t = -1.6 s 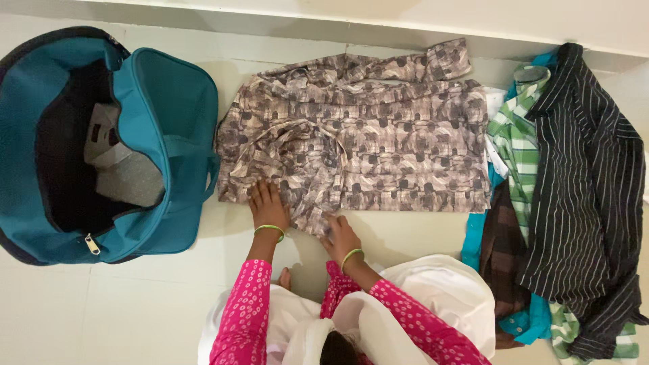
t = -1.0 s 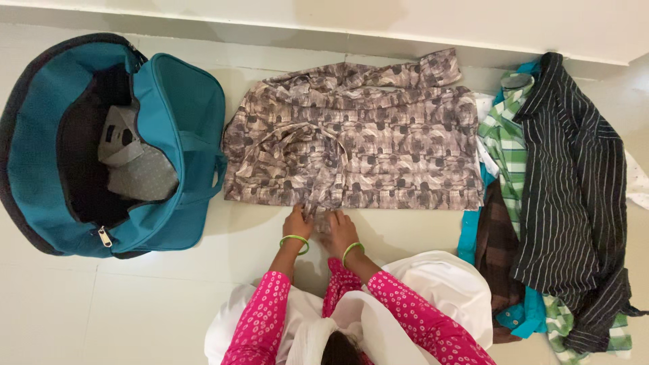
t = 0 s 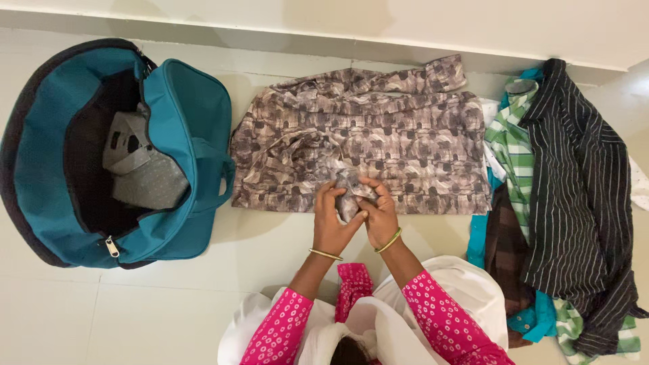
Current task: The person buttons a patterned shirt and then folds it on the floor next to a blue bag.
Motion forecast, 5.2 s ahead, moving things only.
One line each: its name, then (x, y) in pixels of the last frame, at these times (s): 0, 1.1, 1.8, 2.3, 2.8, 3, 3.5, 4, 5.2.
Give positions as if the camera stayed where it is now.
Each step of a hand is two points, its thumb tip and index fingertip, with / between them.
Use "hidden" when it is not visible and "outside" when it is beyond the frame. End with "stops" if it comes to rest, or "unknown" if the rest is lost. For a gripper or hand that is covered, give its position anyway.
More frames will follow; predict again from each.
left hand: (362, 214)/(342, 190) (336, 196)/(333, 192) (340, 198)/(339, 193) (338, 197)/(337, 192) (340, 190)/(343, 180) (349, 184)/(348, 176) (352, 179)/(356, 179) (355, 180)/(360, 186) (278, 190)/(275, 182)
right hand: (357, 200)/(360, 178) (351, 205)/(353, 198) (350, 200)/(355, 196) (349, 197)/(354, 194) (352, 185)/(355, 181) (359, 181)/(362, 177) (364, 183)/(370, 177) (374, 190)/(375, 189) (427, 151)/(431, 141)

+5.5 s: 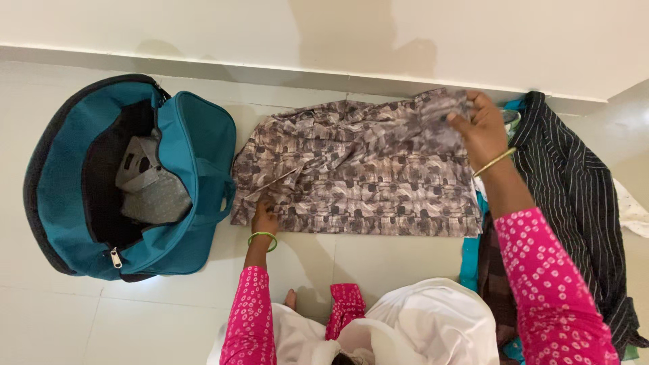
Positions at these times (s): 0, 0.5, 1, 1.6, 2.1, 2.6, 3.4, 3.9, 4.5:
left hand: (273, 212)/(268, 197) (277, 205)/(263, 192) (270, 200)/(245, 191) (262, 204)/(254, 198) (246, 203)/(252, 205) (258, 210)/(254, 201) (256, 216)/(249, 208) (317, 205)/(314, 192) (287, 201)/(277, 183)
right hand: (447, 116)/(451, 98) (465, 70)/(464, 66) (454, 71)/(464, 64) (472, 70)/(462, 64) (476, 147)/(476, 147) (476, 164)/(474, 156) (460, 203)/(464, 185) (386, 202)/(380, 188) (416, 205)/(422, 183)

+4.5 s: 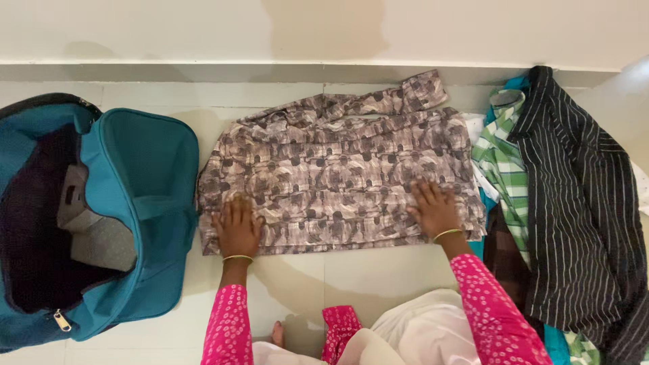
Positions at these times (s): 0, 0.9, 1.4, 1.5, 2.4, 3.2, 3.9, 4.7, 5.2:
brown patterned shirt: (340, 180) (340, 226) (340, 220) stops
left hand: (259, 217)/(246, 197) (268, 245)/(257, 225) (273, 191)/(269, 181) (256, 185)/(249, 166) (251, 183)/(231, 164) (253, 185)/(238, 162) (253, 198)/(235, 174) (277, 188)/(263, 163) (329, 222)/(330, 199)
right hand: (408, 208)/(413, 182) (413, 246)/(420, 219) (394, 188)/(396, 166) (412, 179)/(424, 158) (419, 173)/(429, 153) (421, 168)/(435, 145) (431, 183)/(441, 161) (403, 175)/(411, 151) (343, 212)/(340, 186)

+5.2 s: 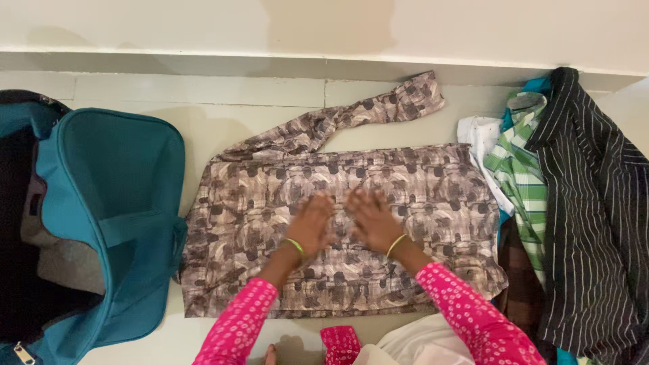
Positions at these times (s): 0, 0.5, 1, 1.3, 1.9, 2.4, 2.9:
brown patterned shirt: (341, 229) (341, 229) (346, 234) (348, 235) (339, 254) (336, 266) (337, 261)
left hand: (330, 235)/(332, 209) (236, 193)/(213, 168) (224, 171)/(212, 154) (215, 170)/(217, 161) (194, 203)/(200, 194) (201, 241)/(206, 230) (200, 255)/(207, 239)
right hand: (346, 225)/(343, 196) (449, 192)/(460, 166) (446, 164)/(436, 142) (457, 162)/(449, 159) (476, 197)/(466, 194) (468, 231)/(461, 228) (469, 240)/(460, 232)

